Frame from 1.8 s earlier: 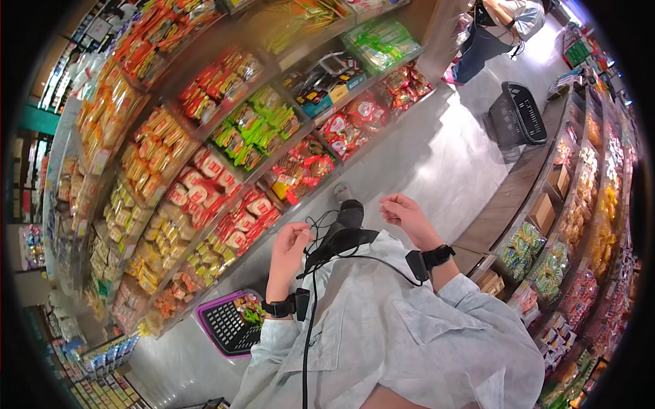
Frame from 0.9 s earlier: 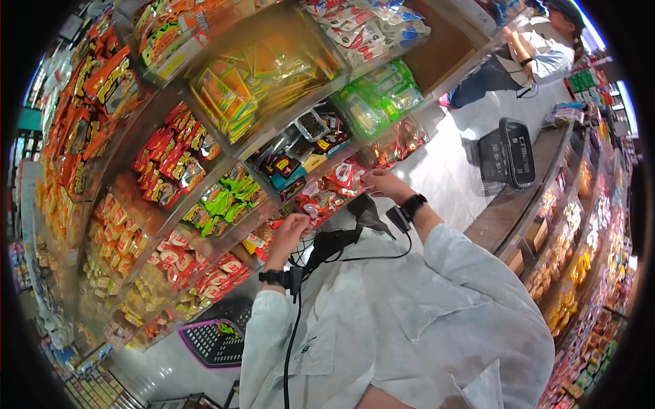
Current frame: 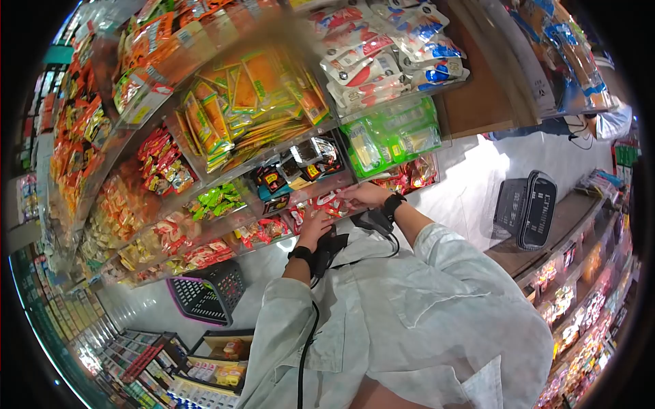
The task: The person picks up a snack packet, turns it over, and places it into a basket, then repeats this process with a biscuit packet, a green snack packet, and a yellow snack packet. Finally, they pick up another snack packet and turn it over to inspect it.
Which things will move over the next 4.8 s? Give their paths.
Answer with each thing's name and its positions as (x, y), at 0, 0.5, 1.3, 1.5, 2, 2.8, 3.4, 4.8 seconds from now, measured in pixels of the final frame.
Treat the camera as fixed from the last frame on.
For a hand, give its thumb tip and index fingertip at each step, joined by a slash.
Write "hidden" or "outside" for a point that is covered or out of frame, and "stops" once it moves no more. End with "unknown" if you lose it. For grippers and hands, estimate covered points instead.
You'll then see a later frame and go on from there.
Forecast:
red snack packet: (334, 203) (325, 208) (277, 278) (265, 288) (279, 311) (285, 367) (247, 389) (180, 359)
left hand: (324, 208)/(319, 206) (314, 207)/(319, 202) (270, 294)/(274, 290) (264, 319)/(267, 314) (291, 334)/(296, 330) (287, 372)/(286, 374) (250, 388)/(251, 390) (188, 368)/(187, 365)
right hand: (341, 195)/(338, 199) (334, 201)/(332, 207) (293, 279)/(296, 262) (282, 291)/(285, 267) (300, 314)/(292, 304) (300, 373)/(292, 364) (253, 397)/(242, 388) (180, 357)/(177, 351)

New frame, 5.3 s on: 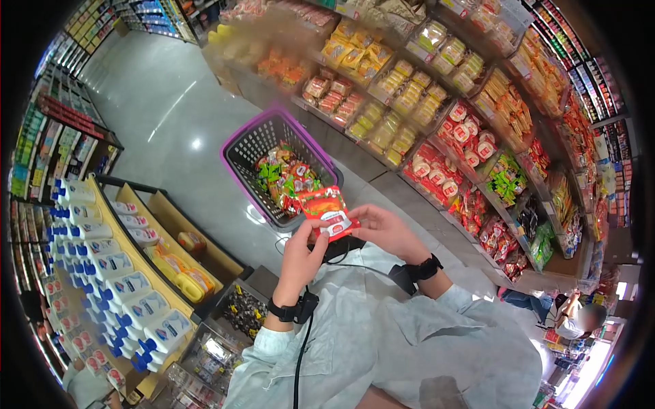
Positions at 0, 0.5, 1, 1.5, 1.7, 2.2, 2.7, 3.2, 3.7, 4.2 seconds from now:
red snack packet: (326, 213) (376, 206) (416, 212) (399, 203) (373, 191) (305, 177) hidden hidden hidden hidden
left hand: (326, 234)/(325, 225) (378, 222)/(372, 210) (412, 217)/(405, 218) (393, 200)/(389, 201) (372, 208)/(368, 209) (298, 190)/(303, 187) (305, 183)/(313, 187) (344, 184)/(345, 186) (435, 219)/(431, 216) (455, 213)/(449, 203)
right hand: (354, 231)/(348, 217) (394, 227)/(391, 213) (429, 205)/(425, 202) (415, 207)/(412, 202) (392, 191)/(390, 189) (336, 182)/(334, 169) (355, 182)/(351, 176) (411, 194)/(402, 189) (489, 208)/(484, 204) (478, 237)/(479, 239)

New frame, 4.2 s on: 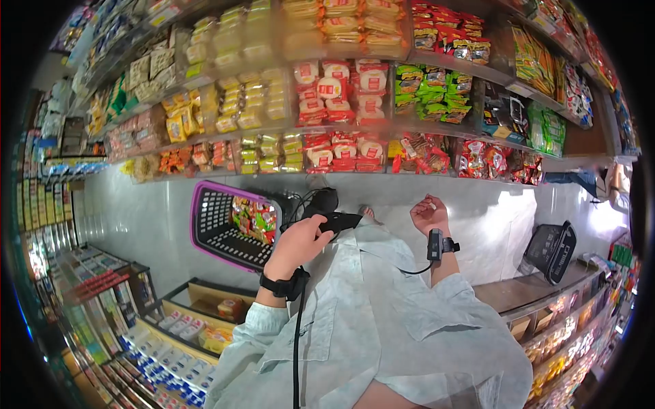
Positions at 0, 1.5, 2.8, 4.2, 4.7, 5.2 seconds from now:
round biscuit packet with red ends: hidden (381, 109) (340, 197) (351, 277) (292, 286) (186, 288)
left hand: (330, 235)/(324, 221) (386, 132)/(384, 117) (329, 207)/(315, 207) (333, 305)/(332, 304) (280, 302)/(284, 305) (203, 295)/(205, 288)
right hand: (429, 195)/(430, 199) (409, 110)/(391, 103) (340, 201)/(335, 196) (361, 260)/(353, 262) (294, 273)/(293, 267) (221, 286)/(222, 279)

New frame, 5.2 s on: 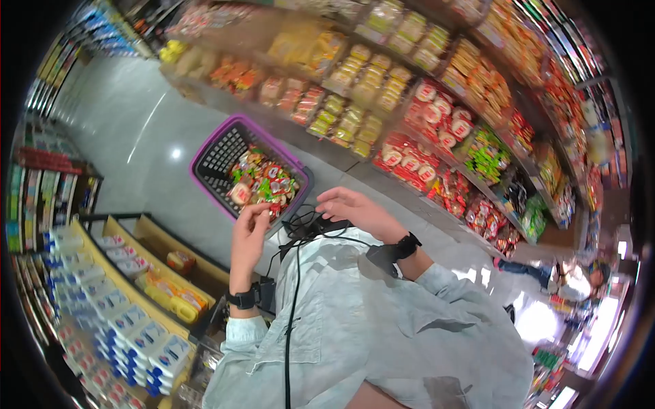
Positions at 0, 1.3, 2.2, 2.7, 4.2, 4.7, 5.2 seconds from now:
green snack packet: hidden hidden (497, 169) (489, 170) (477, 209) (473, 238) (414, 258)
left hand: (266, 212)/(270, 206) (454, 202)/(451, 198) (487, 172)/(485, 161) (489, 177)/(482, 165) (473, 220)/(470, 215) (466, 251)/(462, 245) (411, 270)/(402, 263)
right hand: (327, 206)/(320, 202) (481, 211)/(475, 209) (502, 176)/(497, 174) (493, 174)/(484, 172) (483, 210)/(479, 208) (474, 226)/(473, 224) (422, 244)/(420, 243)

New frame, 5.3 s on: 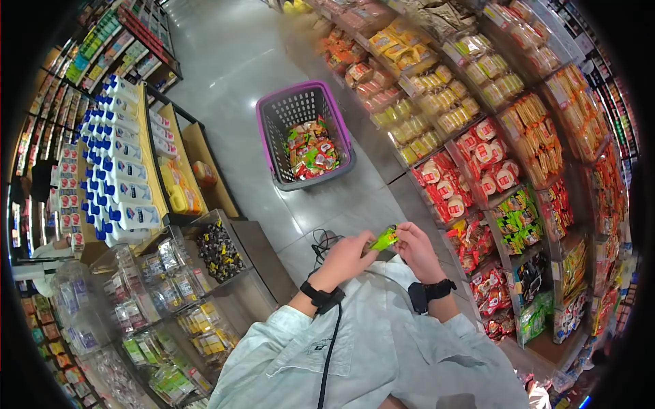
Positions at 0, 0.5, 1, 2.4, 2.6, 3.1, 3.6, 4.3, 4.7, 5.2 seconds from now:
green snack packet: (384, 240) (329, 184) (305, 98) hidden hidden hidden hidden hidden hidden hidden
left hand: (377, 254)/(371, 241) (327, 198)/(320, 189) (295, 127)/(291, 119) (292, 195)/(295, 191) (326, 233)/(328, 227) (370, 300)/(376, 293) (412, 281)/(417, 274) (426, 212)/(424, 205) (469, 189)/(467, 180) (526, 159)/(529, 154)
right hand: (399, 231)/(398, 229) (342, 174)/(340, 174) (322, 105)/(319, 106) (352, 221)/(348, 217) (380, 262)/(377, 258) (416, 314)/(414, 310) (444, 304)/(441, 302) (476, 257)/(472, 254) (508, 241)/(504, 238) (531, 236)/(527, 234)

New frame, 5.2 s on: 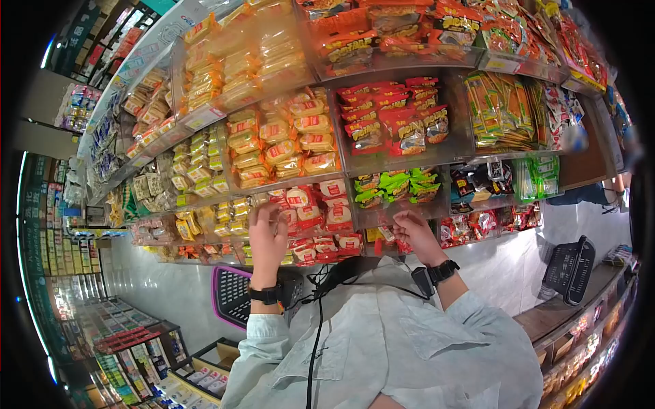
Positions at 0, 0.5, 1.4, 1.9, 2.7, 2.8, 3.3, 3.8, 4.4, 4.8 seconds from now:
yellow snack packet with orange ends: (255, 175) (255, 174) (306, 270) (346, 319) (339, 368) (327, 375) (287, 398) (272, 398) (235, 368) (224, 359)
left hand: (280, 218)/(277, 208) (263, 201)/(261, 186) (280, 292)/(284, 273) (332, 329)/(331, 315) (327, 387)/(320, 383) (316, 393)/(309, 389) outside/(273, 408) (263, 407)/(260, 405) (227, 378)/(227, 378) (218, 368)/(220, 370)
right hand: (399, 216)/(395, 218) (374, 235)/(371, 235) (293, 288)/(296, 262) (335, 345)/(333, 322) (348, 378)/(347, 368) (332, 384)/(330, 373) (288, 406)/(286, 398) (270, 404)/(271, 397) (230, 369)/(231, 363) (218, 359)/(217, 353)

